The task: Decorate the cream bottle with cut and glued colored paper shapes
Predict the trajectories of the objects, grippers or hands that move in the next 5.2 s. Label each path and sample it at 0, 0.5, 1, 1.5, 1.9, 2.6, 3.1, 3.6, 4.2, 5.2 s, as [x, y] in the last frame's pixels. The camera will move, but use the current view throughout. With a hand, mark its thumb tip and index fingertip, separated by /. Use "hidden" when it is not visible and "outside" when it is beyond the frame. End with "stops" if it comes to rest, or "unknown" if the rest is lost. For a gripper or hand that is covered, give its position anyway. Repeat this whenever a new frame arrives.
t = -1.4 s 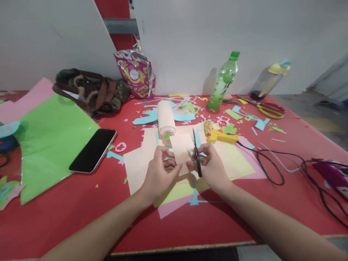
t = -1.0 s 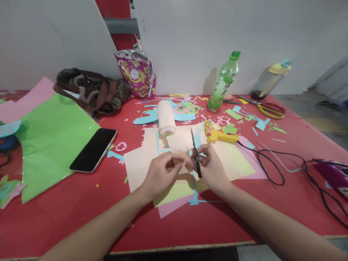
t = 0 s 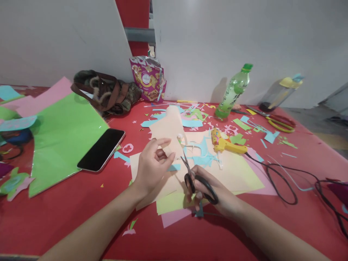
piece of cream paper: [168, 133] [171, 136] [174, 135] [174, 134] [173, 135] [174, 135] [174, 135] [174, 135] [181, 143] [182, 145]
left hand: [173, 153]/[170, 141] [177, 156]/[175, 145] [177, 156]/[175, 144] [176, 156]/[174, 143] [176, 155]/[174, 142] [176, 155]/[175, 142] [176, 155]/[175, 142] [176, 155]/[175, 142] [180, 162]/[182, 149] [182, 164]/[183, 151]

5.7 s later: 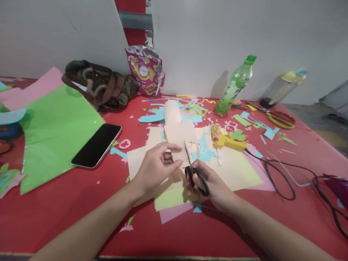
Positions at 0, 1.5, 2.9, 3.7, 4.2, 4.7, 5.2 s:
piece of cream paper: [181, 141] [184, 144] stops

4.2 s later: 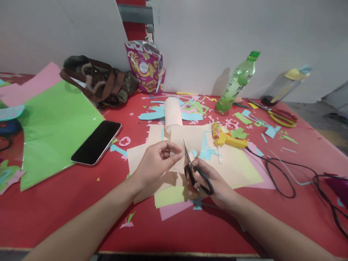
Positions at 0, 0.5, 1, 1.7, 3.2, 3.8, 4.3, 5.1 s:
left hand: [183, 155]/[180, 153] [182, 154]/[179, 153] [181, 154]/[179, 152] [181, 155]/[181, 152] [176, 155]/[181, 152] [174, 153]/[179, 152] [178, 157]/[182, 155] [179, 157]/[183, 155]
right hand: [193, 173]/[195, 173] [194, 173]/[195, 173] [194, 173]/[195, 173] [193, 173]/[195, 172] [193, 176]/[195, 175] [201, 165]/[194, 178] [196, 172]/[192, 174] [196, 170]/[191, 174]

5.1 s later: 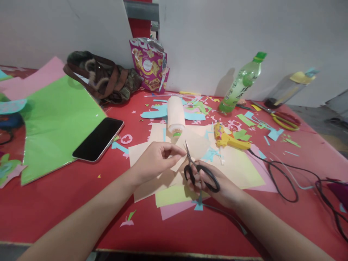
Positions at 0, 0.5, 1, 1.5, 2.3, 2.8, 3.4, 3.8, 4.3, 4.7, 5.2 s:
black-handled scissors: [191, 162] [191, 164] [190, 167] [189, 171] [189, 170] [190, 167] [202, 161] [201, 162] [217, 152] [210, 154] [208, 157]
piece of cream paper: [191, 147] [191, 149] [190, 151] [183, 155] [182, 156] [181, 155] [184, 171] [187, 173] [193, 160] [192, 165] [191, 162]
left hand: [181, 156]/[185, 155] [180, 157]/[184, 155] [177, 158]/[181, 157] [170, 161]/[177, 162] [173, 160]/[179, 161] [173, 161]/[180, 161] [181, 175]/[192, 151] [184, 174]/[193, 157] [188, 153]/[184, 168] [191, 165]/[182, 179] [184, 154]/[182, 167]
right hand: [199, 170]/[193, 174] [199, 173]/[193, 177] [198, 174]/[193, 181] [196, 177]/[195, 185] [195, 175]/[200, 179] [197, 173]/[201, 176] [191, 177]/[205, 167] [190, 178]/[204, 167] [202, 162]/[218, 158] [197, 169]/[212, 160] [195, 171]/[210, 161]

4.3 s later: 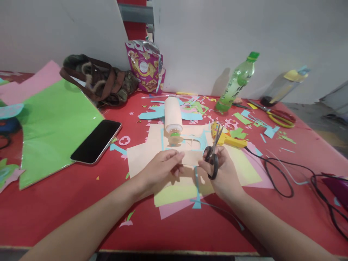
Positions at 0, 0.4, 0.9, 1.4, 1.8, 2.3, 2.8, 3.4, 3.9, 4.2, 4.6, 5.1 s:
black-handled scissors: [213, 150] [207, 153] [205, 156] stops
piece of cream paper: [190, 159] [190, 164] [188, 161] [189, 159] [189, 158] [189, 162] [189, 164] [191, 172] [191, 173] [191, 173] [192, 173] [193, 177]
left hand: [185, 153]/[182, 167] [188, 164]/[179, 178] [181, 154]/[179, 167] [189, 158]/[187, 170] [187, 158]/[187, 170] [189, 163]/[189, 174] [190, 164]/[187, 175] [191, 170]/[188, 181] [190, 171]/[188, 180] [189, 170]/[187, 179] [190, 170]/[185, 165] [191, 178]/[194, 181]
right hand: [199, 161]/[214, 156] [194, 168]/[208, 158] [192, 170]/[206, 160] [194, 167]/[208, 158] [194, 166]/[208, 158] [193, 166]/[206, 158] stops

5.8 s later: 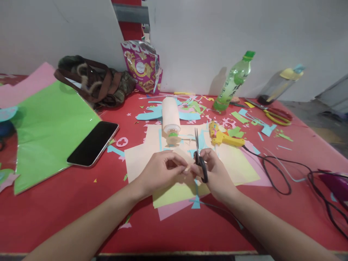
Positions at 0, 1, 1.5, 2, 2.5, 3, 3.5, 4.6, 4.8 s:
black-handled scissors: [198, 155] [186, 165] [186, 165] [186, 165] [186, 165] [186, 164] [186, 165] [184, 169] [184, 170]
piece of cream paper: [186, 170] [180, 157] [180, 158] [180, 157] [179, 157] [180, 157] [179, 156] [173, 157] [173, 157]
left hand: [187, 167]/[187, 167] [181, 154]/[180, 153] [180, 155]/[179, 154] [180, 155]/[180, 154] [182, 154]/[180, 154] [182, 154]/[180, 155] [180, 153]/[179, 152] [172, 156]/[175, 155] [171, 157]/[174, 155]
right hand: [190, 166]/[202, 159] [196, 177]/[190, 172] [194, 176]/[190, 173] [193, 175]/[189, 174] [191, 174]/[188, 175] [190, 175]/[189, 175] [190, 176]/[190, 176] [190, 180]/[192, 180] [190, 181]/[193, 180]

